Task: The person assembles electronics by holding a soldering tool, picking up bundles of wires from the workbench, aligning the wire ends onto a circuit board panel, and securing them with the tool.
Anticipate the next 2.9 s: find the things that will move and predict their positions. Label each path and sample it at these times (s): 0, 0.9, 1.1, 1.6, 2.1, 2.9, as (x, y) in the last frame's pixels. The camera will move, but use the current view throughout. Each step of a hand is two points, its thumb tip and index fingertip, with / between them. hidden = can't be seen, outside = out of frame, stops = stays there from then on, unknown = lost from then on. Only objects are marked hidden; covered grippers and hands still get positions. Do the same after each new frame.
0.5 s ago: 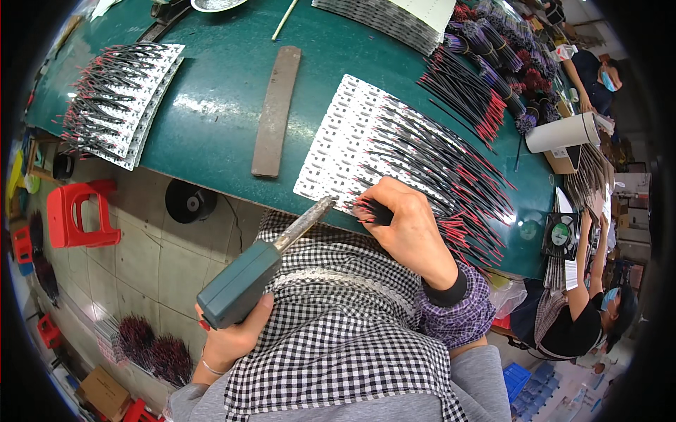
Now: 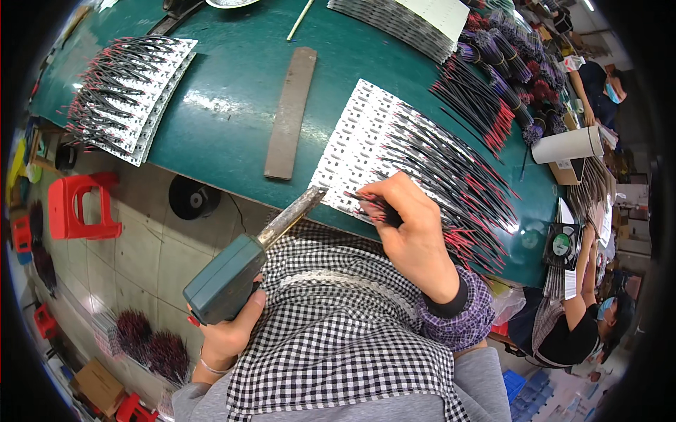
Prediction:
dark green soldering gun: (239, 267) (254, 266) (259, 265) (252, 268) (257, 270) (252, 258)
small bundle of black and red wires: (380, 210) (361, 208) (361, 208) (363, 205) (364, 201) (366, 195)
left hand: (258, 296)/(247, 270) (265, 292)/(258, 276) (268, 291)/(261, 273) (265, 298)/(256, 283) (266, 296)/(259, 277) (264, 292)/(256, 264)
right hand: (377, 217)/(370, 196) (351, 205)/(355, 198) stops

